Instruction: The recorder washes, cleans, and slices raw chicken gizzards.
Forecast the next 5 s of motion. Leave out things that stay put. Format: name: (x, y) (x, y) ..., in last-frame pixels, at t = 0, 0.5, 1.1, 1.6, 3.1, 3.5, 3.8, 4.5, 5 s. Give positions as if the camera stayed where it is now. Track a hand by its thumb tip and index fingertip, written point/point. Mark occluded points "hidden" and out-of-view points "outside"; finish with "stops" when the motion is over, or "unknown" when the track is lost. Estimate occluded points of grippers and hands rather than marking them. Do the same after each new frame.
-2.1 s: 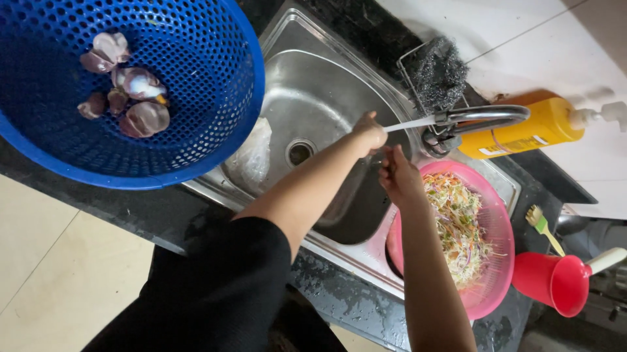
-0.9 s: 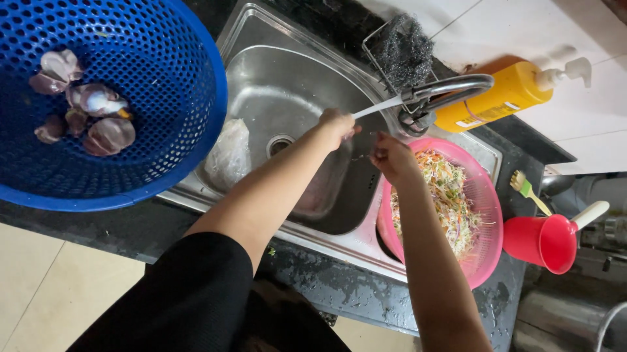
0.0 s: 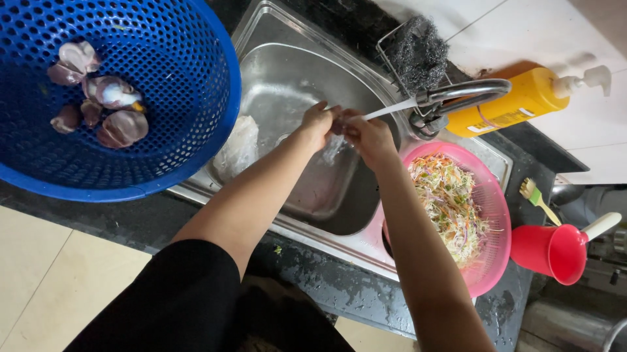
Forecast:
round dark wooden cutting board: hidden hidden hidden hidden outside outside outside outside (271, 265)
small yellowish chicken gizzard piece: (339, 123) (353, 134) (309, 113) (244, 83) hidden hidden (175, 109) stops
faucet handle: (428, 124) (428, 124) (438, 124) (442, 128) stops
left hand: (336, 108)/(334, 104) (350, 123)/(359, 120) (291, 103)/(297, 98) (242, 95)/(254, 77) outside outside outside outside (216, 297)/(228, 275)
right hand: (353, 117)/(346, 114) (395, 126)/(393, 118) (441, 124)/(432, 125) (402, 135)/(398, 143) outside outside outside (136, 212)/(123, 202) (441, 166)/(433, 160)

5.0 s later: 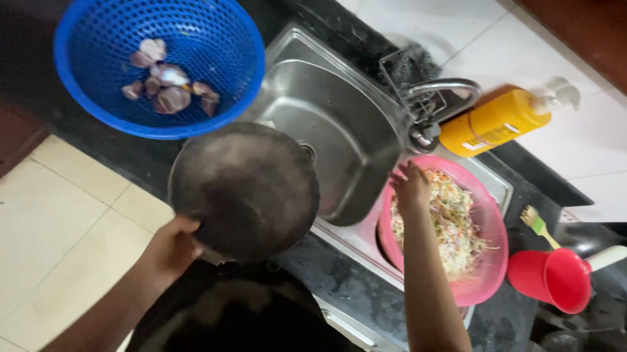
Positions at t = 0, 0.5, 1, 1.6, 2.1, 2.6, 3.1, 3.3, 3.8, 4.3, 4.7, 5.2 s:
round dark wooden cutting board: (245, 192) (358, 136) (359, 132) (329, 151) (341, 150) (359, 162) (355, 138) (344, 131) (319, 139) (295, 134) (294, 139) (318, 132)
faucet handle: (426, 135) (438, 137) (424, 145) (424, 145) (424, 145) (424, 145) (424, 145) (424, 145) (424, 145) (412, 138) (418, 140) (420, 131)
left hand: (196, 224)/(210, 214) (335, 139)/(329, 142) (348, 143)/(342, 142) (300, 150)/(299, 148) (321, 152)/(317, 135) (373, 114)/(373, 98) (315, 122)/(320, 135) (315, 133)/(315, 135) (307, 142)/(301, 139) (288, 141)/(281, 132) (289, 145)/(282, 136) (315, 150)/(307, 134)
right hand: (413, 164)/(407, 161) (433, 140)/(431, 141) (357, 141)/(356, 125) (364, 140)/(344, 146) (375, 156)/(387, 151) (397, 170)/(408, 171) (405, 144)/(394, 139) (389, 128)/(388, 126) (318, 127)/(325, 109) (417, 143)/(416, 141) (420, 137)/(413, 139) (340, 150)/(322, 155)

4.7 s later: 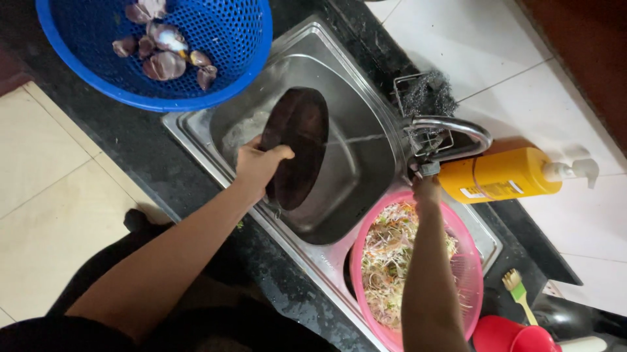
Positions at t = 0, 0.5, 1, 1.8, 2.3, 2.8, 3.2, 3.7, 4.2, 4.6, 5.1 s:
round dark wooden cutting board: (295, 148) (323, 144) (333, 184) (25, 82) outside (28, 14) outside stops
left hand: (289, 152)/(285, 140) (315, 164)/(310, 144) (318, 217)/(326, 182) outside outside outside/(7, 42) outside outside outside outside outside
right hand: (431, 166)/(422, 167) (345, 164)/(325, 165) (336, 177)/(313, 170) (183, 112)/(207, 96) (37, 51)/(59, 64) (89, 48)/(104, 53) outside outside outside outside outside

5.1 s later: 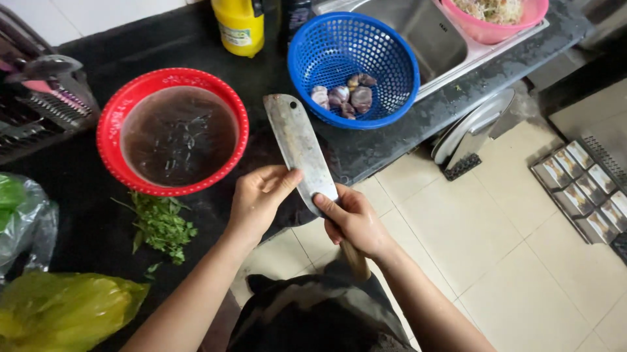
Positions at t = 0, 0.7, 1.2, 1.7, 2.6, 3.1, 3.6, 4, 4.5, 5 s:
cleaver with wooden handle: (310, 174) (456, 171) (440, 91) (455, 64) (453, 137) (454, 110) (477, 25) (499, 95) (495, 77) (478, 22)
tiny green vegetable scrap: hidden (413, 71) (413, 71) (413, 71) (413, 71) (413, 71) (413, 71) (433, 47) outside outside
left hand: (297, 175)/(302, 174) (382, 184)/(381, 181) (367, 204)/(364, 203) (371, 204)/(369, 204) (372, 201)/(369, 200) (409, 139)/(408, 139) (447, 90)/(451, 73) (443, 67)/(446, 54) (405, 38)/(398, 30) (409, 45)/(404, 43)
right hand: (317, 195)/(317, 206) (465, 178)/(459, 168) (445, 112)/(450, 97) (454, 92)/(454, 84) (462, 138)/(456, 133) (459, 121)/(457, 112) (480, 46)/(479, 38) (503, 104)/(501, 101) (506, 81)/(500, 82) (485, 42)/(483, 36)

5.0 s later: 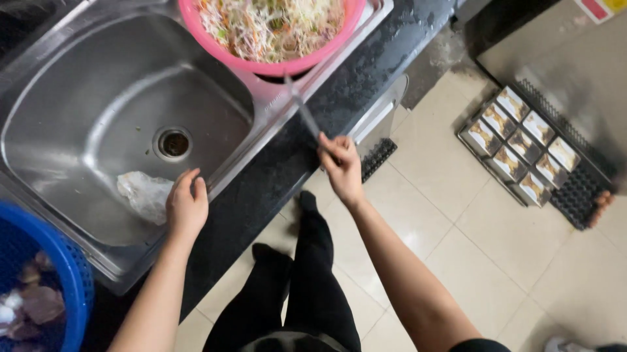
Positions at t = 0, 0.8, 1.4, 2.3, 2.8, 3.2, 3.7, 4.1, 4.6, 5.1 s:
cleaver with wooden handle: (312, 122) (328, 76) (342, 72) (306, 83) (318, 76) (317, 72) (289, 79) (161, 96) (145, 120) (160, 135)
faucet handle: hidden outside outside outside outside outside outside (154, 12) stops
left hand: (199, 179)/(196, 170) (179, 2)/(187, 16) (140, 32)/(150, 35) (93, 65)/(118, 79) (148, 8)/(156, 11) outside/(153, 9) (134, 8)/(139, 14) (117, 108)/(130, 118) (127, 119)/(130, 128) (109, 114)/(116, 123)
right hand: (323, 159)/(322, 145) (337, 97)/(334, 80) (351, 93)/(346, 80) (318, 105)/(314, 92) (330, 88)/(321, 82) (328, 86)/(319, 80) (298, 96)/(289, 86) (175, 106)/(162, 95) (154, 125)/(142, 119) (168, 140)/(159, 133)

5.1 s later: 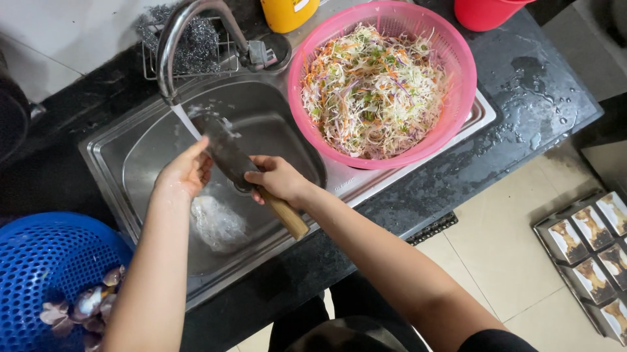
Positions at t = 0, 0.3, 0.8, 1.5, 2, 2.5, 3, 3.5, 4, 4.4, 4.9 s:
cleaver with wooden handle: (240, 168) (262, 174) (331, 198) (349, 196) (340, 202) (306, 246) (244, 324) outside outside outside (72, 346)
small yellowish chicken gizzard piece: (113, 278) (113, 278) (113, 278) (113, 278) (113, 278) (44, 336) outside outside outside outside outside
faucet handle: (262, 55) (262, 55) (262, 55) (269, 47) (281, 28) stops
left hand: (207, 138)/(210, 144) (211, 125)/(214, 133) (275, 63)/(277, 65) (275, 50)/(278, 54) (212, 207)/(215, 196) (152, 215)/(155, 209) (67, 314)/(67, 299) (59, 343)/(55, 344) (44, 338)/(45, 334) (31, 345)/(34, 340) (36, 343)/(38, 340)
right hand: (246, 175)/(240, 165) (272, 186)/(264, 176) (339, 213)/(332, 189) (361, 217)/(350, 195) (347, 211)/(338, 195) (312, 263)/(306, 240) (247, 344)/(246, 326) outside outside outside outside/(88, 348)

